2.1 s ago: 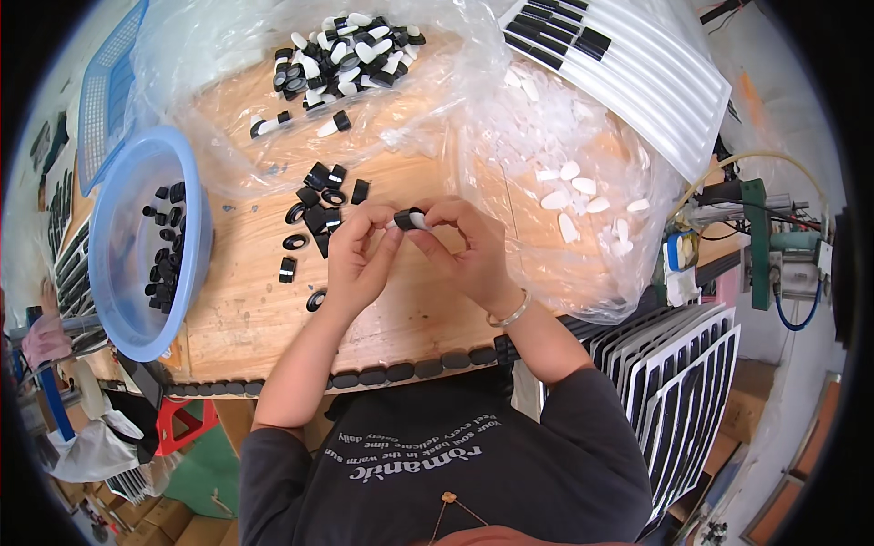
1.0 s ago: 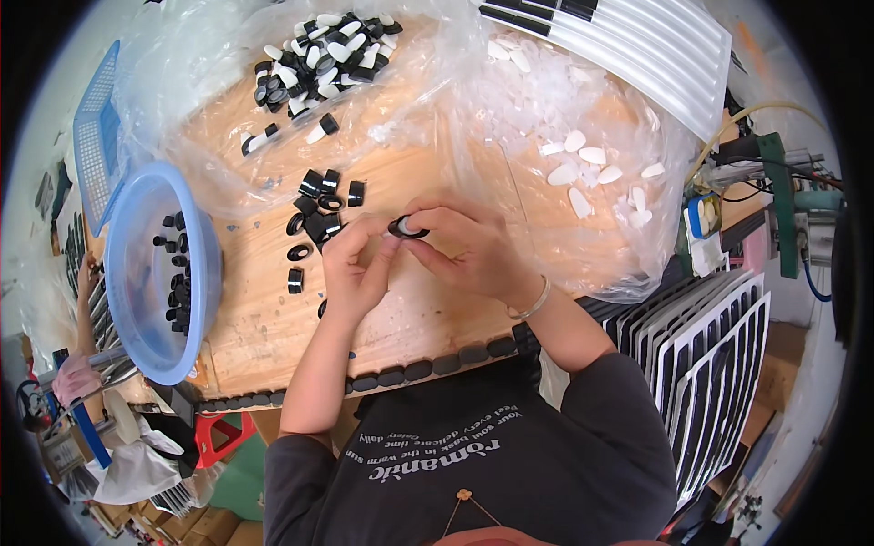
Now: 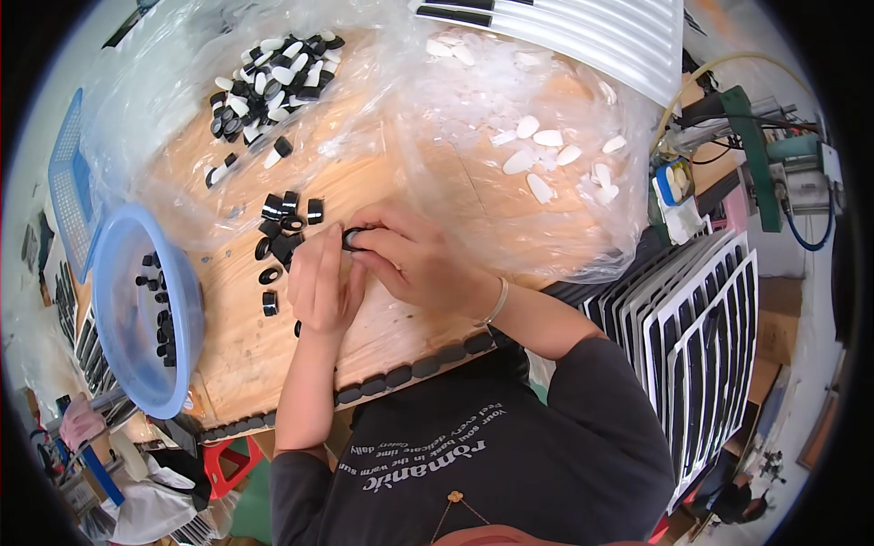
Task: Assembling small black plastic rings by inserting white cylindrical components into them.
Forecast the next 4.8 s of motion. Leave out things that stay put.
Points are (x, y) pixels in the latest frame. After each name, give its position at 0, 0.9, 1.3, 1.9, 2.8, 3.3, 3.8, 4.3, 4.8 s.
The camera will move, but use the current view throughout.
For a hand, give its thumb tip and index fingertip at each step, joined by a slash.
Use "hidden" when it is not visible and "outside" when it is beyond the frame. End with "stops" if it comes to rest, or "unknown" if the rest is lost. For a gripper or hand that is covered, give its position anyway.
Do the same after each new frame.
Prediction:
black plastic ring: (354, 239) (322, 253) (331, 248) (329, 254) (331, 256) (337, 236) (323, 242) (331, 238) (350, 247)
white plastic insert: (344, 243) (320, 252) (324, 258) (322, 258) hidden hidden (322, 242) (325, 244) (334, 262)
left hand: (357, 247)/(336, 223) (327, 255)/(294, 235) (340, 250)/(307, 234) (336, 254)/(306, 237) (325, 255)/(330, 244) (353, 247)/(323, 225) (336, 246)/(303, 226) (350, 248)/(313, 221) (366, 255)/(336, 235)
right hand: (360, 258)/(356, 243) (466, 138)/(462, 123) (335, 248)/(341, 236) (328, 264)/(324, 249) (339, 263)/(323, 239) (343, 244)/(332, 219) (391, 193)/(388, 189) (472, 136)/(472, 136) (366, 230)/(363, 228)

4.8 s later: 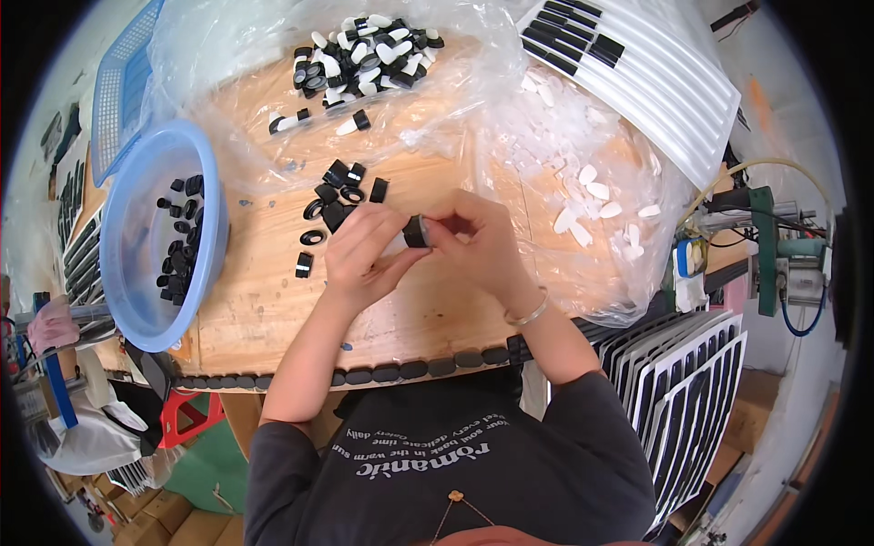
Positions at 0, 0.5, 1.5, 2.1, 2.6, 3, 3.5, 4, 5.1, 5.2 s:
white plastic insert: (396, 242) (392, 242) hidden (399, 102) stops
black plastic ring: (378, 190) (378, 190) (378, 190) (384, 200) (417, 220) (414, 225) (412, 217) (411, 217) (421, 219) (421, 218)
white plastic insert: (564, 220) (564, 220) (564, 220) (564, 220) (566, 220) (429, 227) (432, 220) stops
left hand: (426, 245)/(410, 216) (427, 251)/(413, 215) (357, 188)/(349, 170) (375, 211)/(379, 195) (412, 229)/(409, 208) (414, 240)/(408, 209) (408, 228)/(403, 208) (399, 228)/(402, 217) stops
right hand: (433, 222)/(433, 219) (422, 229)/(420, 216) (429, 65)/(441, 53) (556, 201)/(563, 198) (566, 219)/(574, 213) (435, 233)/(431, 221) (426, 233)/(421, 218) (419, 232)/(420, 217) (428, 231)/(443, 211) (426, 231)/(439, 213)

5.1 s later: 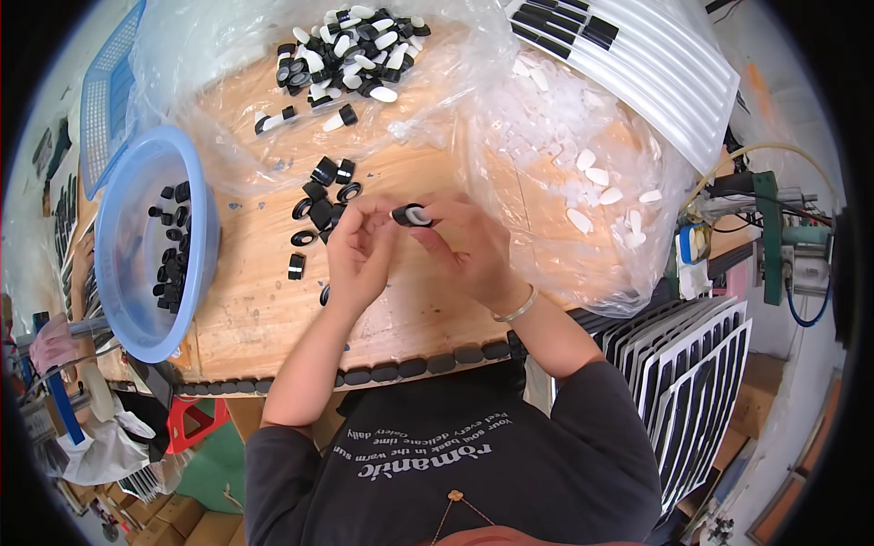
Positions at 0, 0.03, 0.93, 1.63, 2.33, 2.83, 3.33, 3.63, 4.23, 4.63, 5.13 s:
black plastic ring: (410, 216) (410, 215) (402, 220) (360, 216) (388, 221) (396, 246) (401, 243) (396, 239) (397, 241) (398, 242) (364, 225)
white plastic insert: (415, 216) (416, 215) hidden (359, 215) (388, 221) (398, 249) (399, 241) hidden hidden hidden (360, 225)
left hand: (391, 222)/(389, 214) (393, 223)/(392, 214) (393, 230)/(384, 204) (373, 229)/(343, 190) (398, 242)/(373, 199) (409, 270)/(394, 220) (409, 248)/(385, 214) (411, 246)/(391, 213) (413, 251)/(392, 216) (405, 249)/(386, 215) (376, 234)/(354, 202)
right hand: (420, 226)/(434, 206) (417, 227)/(430, 208) (416, 234)/(414, 220) (555, 189)/(563, 185) (438, 235)/(449, 218) (408, 263)/(406, 245) (433, 251)/(428, 236) (418, 246)/(414, 237) (414, 241)/(417, 239) (415, 263)/(414, 242) (532, 204)/(538, 196)

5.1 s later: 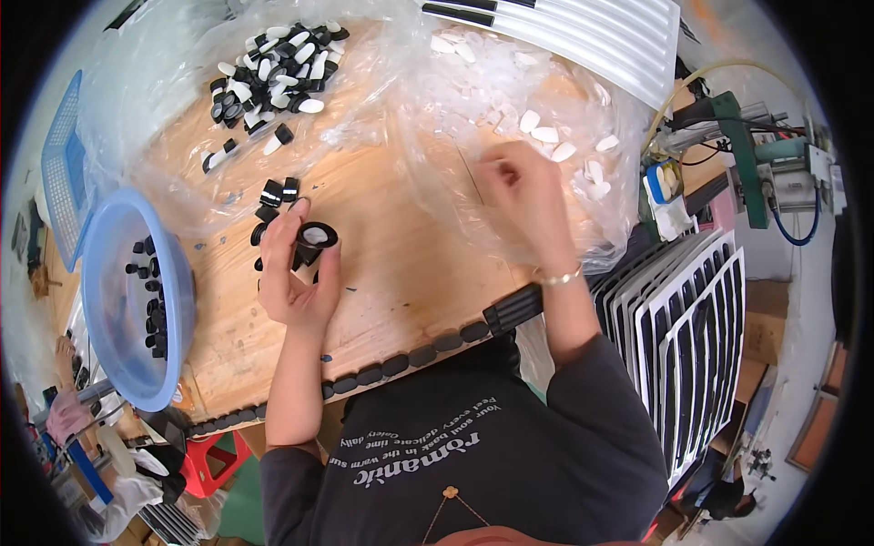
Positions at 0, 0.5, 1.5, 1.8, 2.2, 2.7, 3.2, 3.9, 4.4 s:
black plastic ring: (317, 235) (325, 237) (327, 246) (326, 249) (322, 252) (318, 253) (319, 252) (329, 248) (334, 228)
white plastic insert: (315, 235) (322, 238) (325, 246) (324, 250) (319, 252) (317, 253) (319, 252) (328, 237) (333, 228)
small translucent plastic piece: hidden hidden (342, 255) (339, 247) (338, 251) (321, 257) (319, 252) hidden hidden
left hand: (333, 240)/(301, 214) (335, 239)/(297, 219) (335, 247)/(302, 226) (333, 247)/(300, 230) (333, 247)/(292, 234) (328, 249)/(295, 237) (332, 247)/(296, 236) (333, 245)/(316, 230) (340, 235)/(321, 216)
right hand: (486, 178)/(491, 169) (469, 170)/(474, 164) (349, 265)/(355, 256) (346, 254)/(353, 247) (340, 264)/(349, 255) (339, 275)/(339, 268) (335, 265)/(332, 245) (330, 255)/(323, 225) (370, 218)/(359, 200)

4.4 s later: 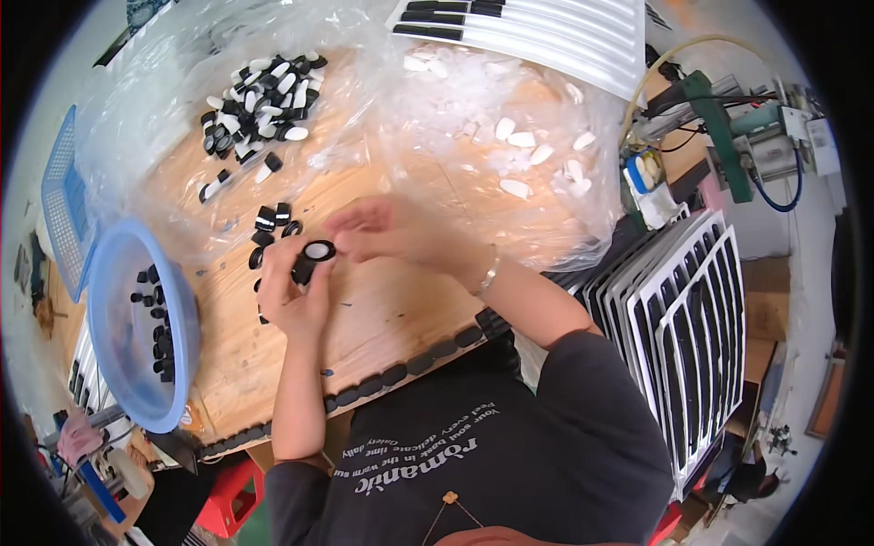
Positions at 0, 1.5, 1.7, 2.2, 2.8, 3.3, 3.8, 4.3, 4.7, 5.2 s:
black plastic ring: (318, 251) (350, 261) (343, 250) (330, 241) hidden hidden hidden hidden hidden hidden
white plastic insert: (317, 251) (331, 275) (325, 263) (317, 259) hidden hidden hidden hidden hidden hidden
black plastic ring: (291, 229) (291, 229) (291, 229) (291, 229) (291, 229) (299, 226) (335, 236) (327, 244) (328, 225) (326, 228)
white plastic insert: (515, 187) (515, 187) (515, 187) (515, 187) (515, 187) (515, 187) (475, 176) (338, 245) (347, 218) (342, 226)
left hand: (325, 257)/(305, 241) (356, 274)/(344, 244) (351, 268)/(341, 237) (342, 249)/(326, 225) (249, 232)/(243, 224) (302, 236)/(296, 234) (334, 248)/(318, 224) (340, 251)/(319, 231) (323, 246)/(315, 237) (316, 247)/(313, 245)
right hand: (349, 238)/(338, 223) (361, 261)/(365, 253) (347, 252)/(352, 239) (334, 243)/(326, 228) (260, 97)/(272, 74) (530, 161)/(537, 158) (475, 192)/(477, 183) (350, 252)/(334, 247) (339, 232)/(329, 222) (337, 241)/(338, 219)

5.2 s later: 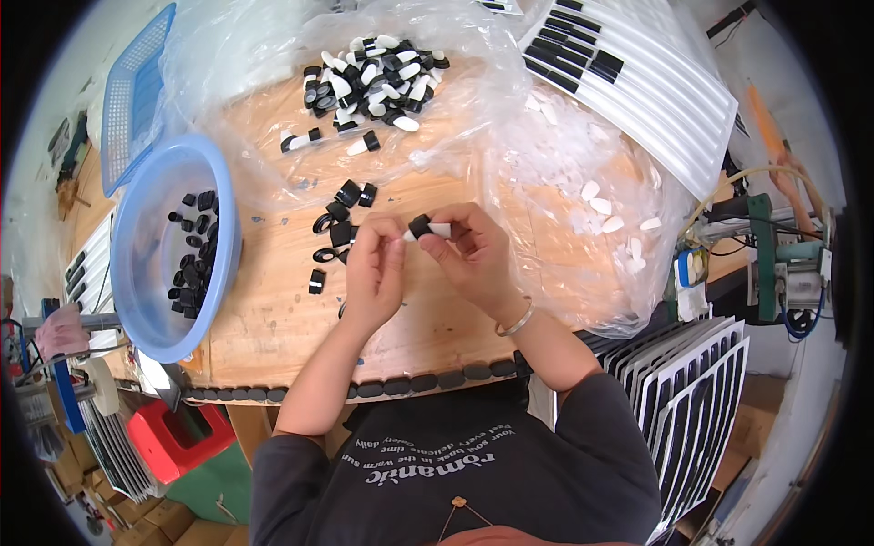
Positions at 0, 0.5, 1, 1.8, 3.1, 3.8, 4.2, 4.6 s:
black plastic ring: (419, 227) (426, 230) (420, 245) (374, 232) (397, 248) (405, 254) (401, 266) (411, 286)
white plastic insert: (437, 231) (409, 241) (409, 249) (364, 229) (394, 246) (400, 252) (399, 264) (410, 287)
left hand: (400, 240)/(398, 237) (405, 246)/(404, 241) (398, 252)/(402, 244) (370, 235)/(353, 207) (396, 255)/(381, 223) (400, 255)/(383, 227) (409, 276)/(376, 237) (425, 304)/(392, 257)
right hand: (425, 242)/(433, 222) (422, 252)/(432, 235) (419, 260)/(426, 248) (538, 181)/(534, 175) (464, 218)/(456, 217) (428, 260)/(422, 255) (404, 281)/(399, 244) (411, 289)/(409, 267)

